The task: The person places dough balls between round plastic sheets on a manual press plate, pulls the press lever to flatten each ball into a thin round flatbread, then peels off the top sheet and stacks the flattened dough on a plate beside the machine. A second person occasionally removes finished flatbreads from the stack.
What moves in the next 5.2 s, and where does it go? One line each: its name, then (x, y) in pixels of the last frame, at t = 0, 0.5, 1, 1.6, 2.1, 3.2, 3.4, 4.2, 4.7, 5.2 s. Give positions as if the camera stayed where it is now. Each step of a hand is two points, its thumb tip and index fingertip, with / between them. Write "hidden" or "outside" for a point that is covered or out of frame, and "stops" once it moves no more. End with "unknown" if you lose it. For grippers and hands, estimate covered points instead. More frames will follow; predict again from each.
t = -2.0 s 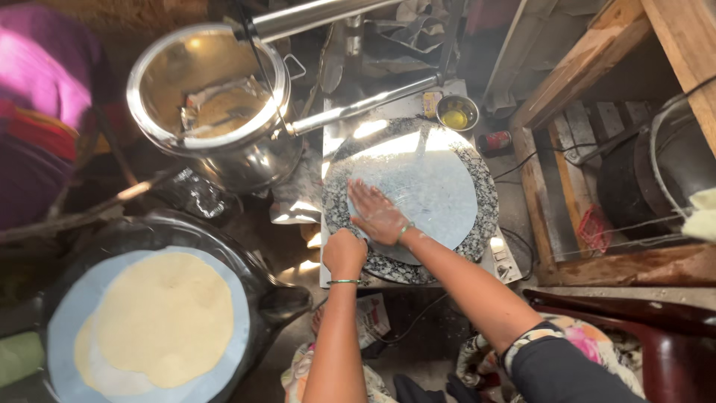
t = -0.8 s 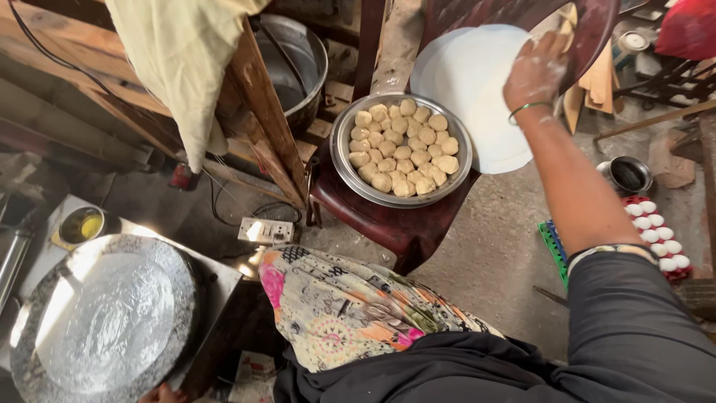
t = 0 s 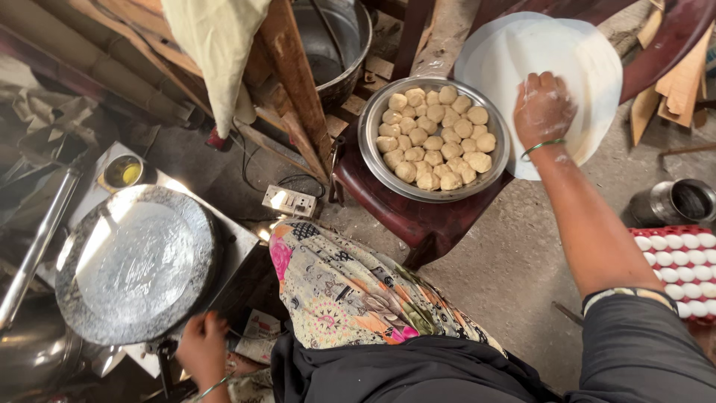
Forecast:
round translucent plastic sheet: (543, 90) (329, 147) (283, 215) (66, 296) (110, 304) (62, 317) (66, 320) (69, 310) (61, 321) (131, 265)
piece of dough: hidden hidden hidden hidden (487, 126) (179, 241) (128, 260) (139, 259) (140, 251) (141, 261)
left hand: (213, 311)/(214, 314) (336, 228)/(296, 191) (233, 260)/(233, 248) (103, 358)/(105, 345) (140, 357)/(143, 347) (105, 353)/(104, 345) (105, 354)/(104, 344) (106, 341)/(103, 334) (99, 348)/(95, 344) (147, 306)/(129, 277)
right hand: (522, 88)/(531, 86) (331, 157)/(329, 149) (279, 243)/(250, 215) (428, 158)/(440, 156) (488, 131)/(486, 120) (116, 264)/(91, 245) (112, 273)/(103, 253) (131, 273)/(114, 245) (142, 282)/(119, 263) (207, 271)/(215, 255)

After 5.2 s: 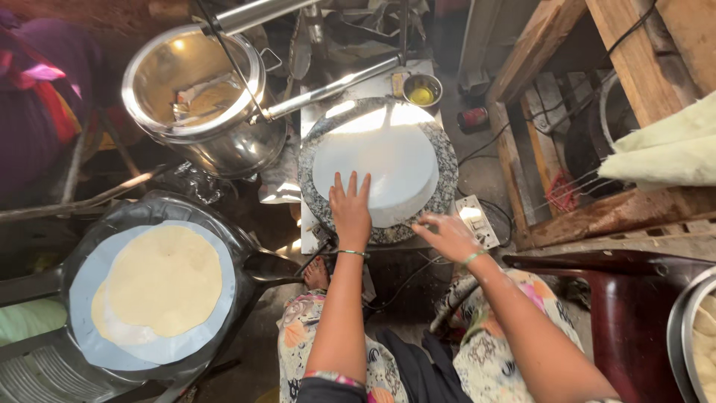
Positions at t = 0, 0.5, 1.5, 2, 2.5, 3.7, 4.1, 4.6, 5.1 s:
steel press lever with roller: (263, 11) (263, 11) (263, 11) (291, 36) (321, 63) (368, 155) (370, 157) stops
wooden stick: hidden hidden hidden hidden hidden (549, 252) (525, 244) (523, 243) (512, 236)
left hand: (352, 203)/(366, 172) (407, 185)/(374, 151) outside unknown
right hand: (412, 226)/(420, 217) (423, 188)/(428, 185) (388, 207)/(390, 207) (391, 193)/(391, 196) (435, 193)/(435, 189) (585, 251)/(588, 249) (562, 268)/(575, 262) (564, 269)/(569, 259) (557, 248)/(560, 243)

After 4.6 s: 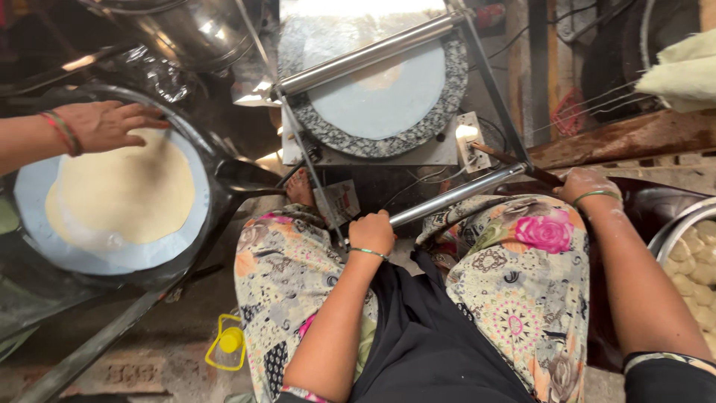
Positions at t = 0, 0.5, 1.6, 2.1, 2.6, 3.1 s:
wooden stick: (517, 165) (508, 157) (518, 158) (528, 164) (527, 164) (532, 180)
left hand: (394, 235)/(381, 223) (410, 216)/(382, 223) (394, 218)/(374, 219) stops
right hand: (553, 193)/(560, 183) (552, 172)/(555, 167) (553, 174)/(557, 170) (559, 176)/(557, 173) (559, 169)/(558, 164) (582, 168)/(584, 166)

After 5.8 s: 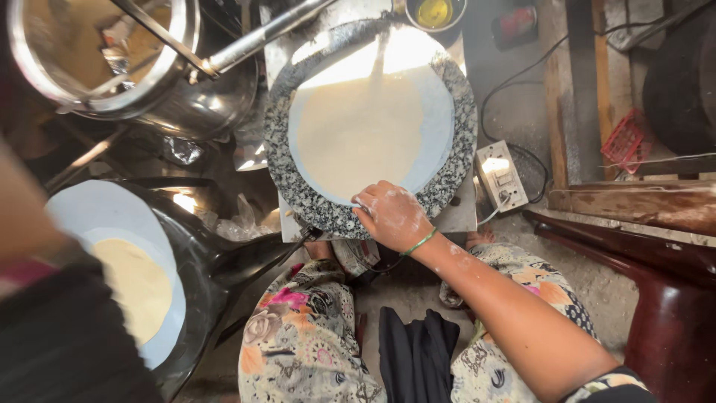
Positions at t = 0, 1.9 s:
round translucent plastic sheet: (371, 125) (346, 298)
left hand: (180, 17)/outside outside/(195, 284)
right hand: (357, 212)/(357, 203) outside

